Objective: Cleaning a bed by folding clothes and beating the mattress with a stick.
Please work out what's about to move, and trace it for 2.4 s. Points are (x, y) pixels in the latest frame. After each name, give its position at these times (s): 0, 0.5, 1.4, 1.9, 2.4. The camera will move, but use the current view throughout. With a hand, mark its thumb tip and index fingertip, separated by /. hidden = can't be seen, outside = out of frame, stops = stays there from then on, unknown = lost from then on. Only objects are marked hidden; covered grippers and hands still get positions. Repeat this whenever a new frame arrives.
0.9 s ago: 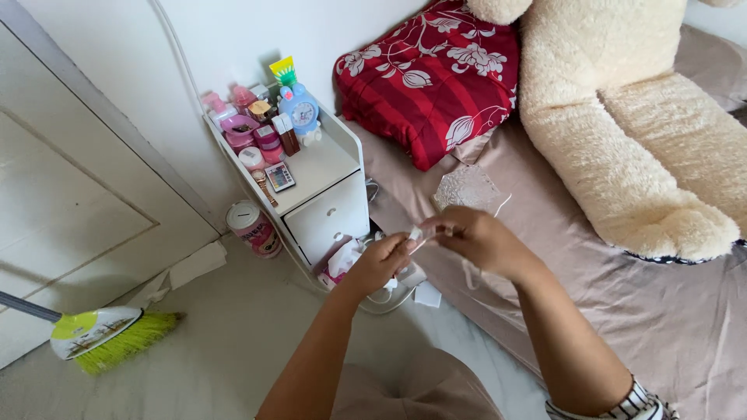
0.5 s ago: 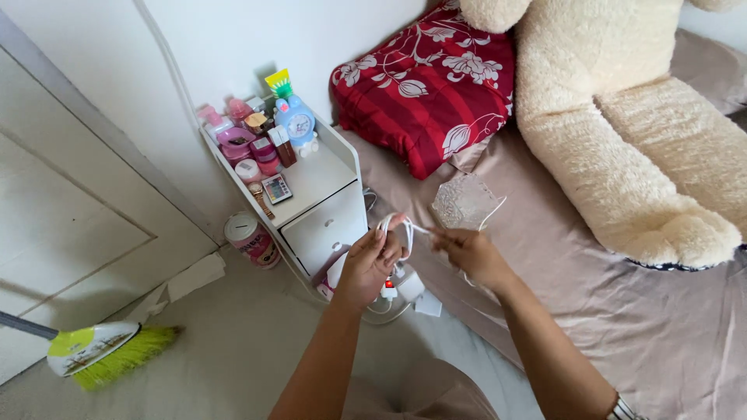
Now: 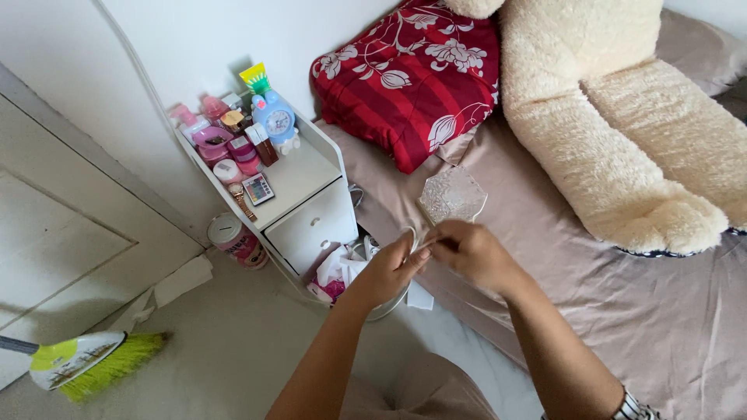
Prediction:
white charger with cable: (413, 240) (395, 209) (404, 228) (392, 229) (399, 229)
glittery translucent pouch: (452, 196) (452, 196) (438, 208) (468, 220) (475, 203)
left hand: (425, 253)/(419, 256) (388, 213)/(394, 185) (410, 241)/(407, 240) (395, 239)/(399, 238) (384, 220)/(391, 228)
right hand: (432, 253)/(430, 244) (440, 231)/(436, 225) (457, 214)/(427, 183) (458, 190)/(506, 175) (436, 236)/(429, 228)

